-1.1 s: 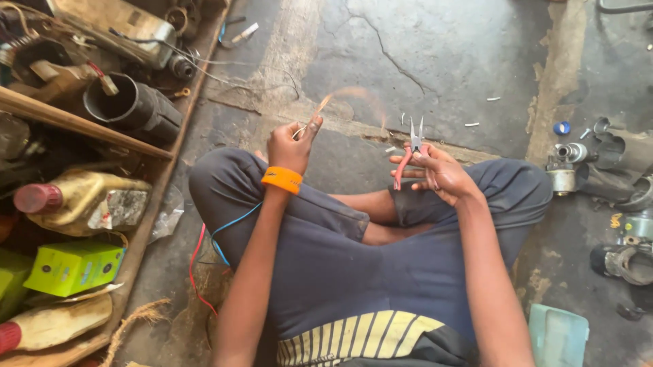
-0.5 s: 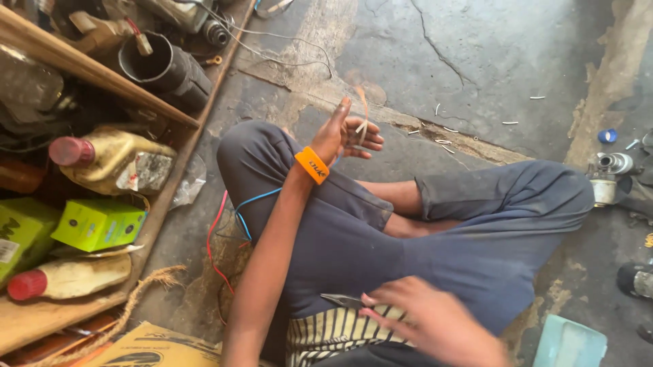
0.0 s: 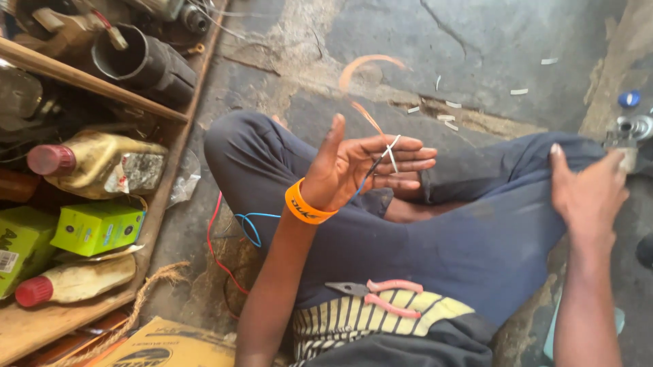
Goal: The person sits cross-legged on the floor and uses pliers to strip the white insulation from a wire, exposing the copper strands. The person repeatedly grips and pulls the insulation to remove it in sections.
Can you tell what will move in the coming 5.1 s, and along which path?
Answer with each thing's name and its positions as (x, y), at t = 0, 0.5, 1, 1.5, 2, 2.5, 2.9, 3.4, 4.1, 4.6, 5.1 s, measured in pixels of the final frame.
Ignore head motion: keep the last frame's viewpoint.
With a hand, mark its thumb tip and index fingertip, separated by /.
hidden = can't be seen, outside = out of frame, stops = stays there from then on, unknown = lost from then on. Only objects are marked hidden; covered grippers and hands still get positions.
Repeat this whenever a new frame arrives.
partly stripped white wire with copper strands and blue lead: (390, 151) (391, 162) (394, 173) (425, 164) (420, 164) (409, 163) (398, 158) (394, 159) (403, 210) (420, 175) (387, 137)
left hand: (338, 116)/(417, 146) (388, 176)/(407, 159) (384, 175)/(390, 164) (368, 175)/(370, 169) (359, 188)/(354, 178) (330, 181)/(337, 173) (323, 174)/(325, 168) (321, 167)/(326, 154) (267, 147)/(223, 124) (403, 180)/(407, 175) (382, 134)/(382, 142)
right hand: (552, 152)/(610, 153) (559, 161)/(578, 148) (407, 167)/(400, 157) (468, 143)/(465, 117) (484, 136)/(486, 113) (508, 131)/(512, 112) (556, 122)/(557, 105) (549, 125)/(552, 106) (539, 131)/(548, 112) (554, 145)/(590, 129) (531, 218)/(556, 220)

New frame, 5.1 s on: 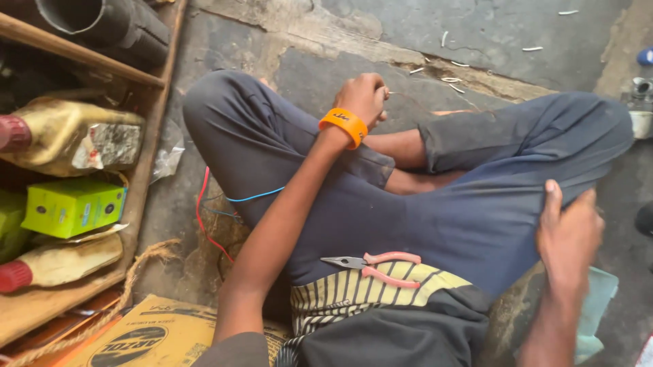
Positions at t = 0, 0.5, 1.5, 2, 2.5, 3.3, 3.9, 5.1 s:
pink-handled needle-nose pliers: (369, 265) (368, 267) (412, 109) (420, 102) (441, 98) (411, 112) stops
partly stripped white wire with copper strands and blue lead: (390, 93) (385, 91) (404, 82) (410, 93) (408, 95) (397, 90) (397, 92) (397, 104)
left hand: (384, 89)/(384, 98) (382, 87)/(377, 89) (398, 81)/(396, 82) (405, 92)/(406, 90) (392, 111)/(385, 114) (386, 92)/(387, 111) (387, 93)/(388, 114) (388, 104)/(388, 108)
right hand: (551, 186)/(577, 187) (378, 282)/(377, 259) (414, 140)/(400, 113) (417, 125)/(423, 88) (434, 116)/(427, 98) (409, 134)/(404, 107) (410, 135)/(404, 102) (409, 133)/(408, 101)

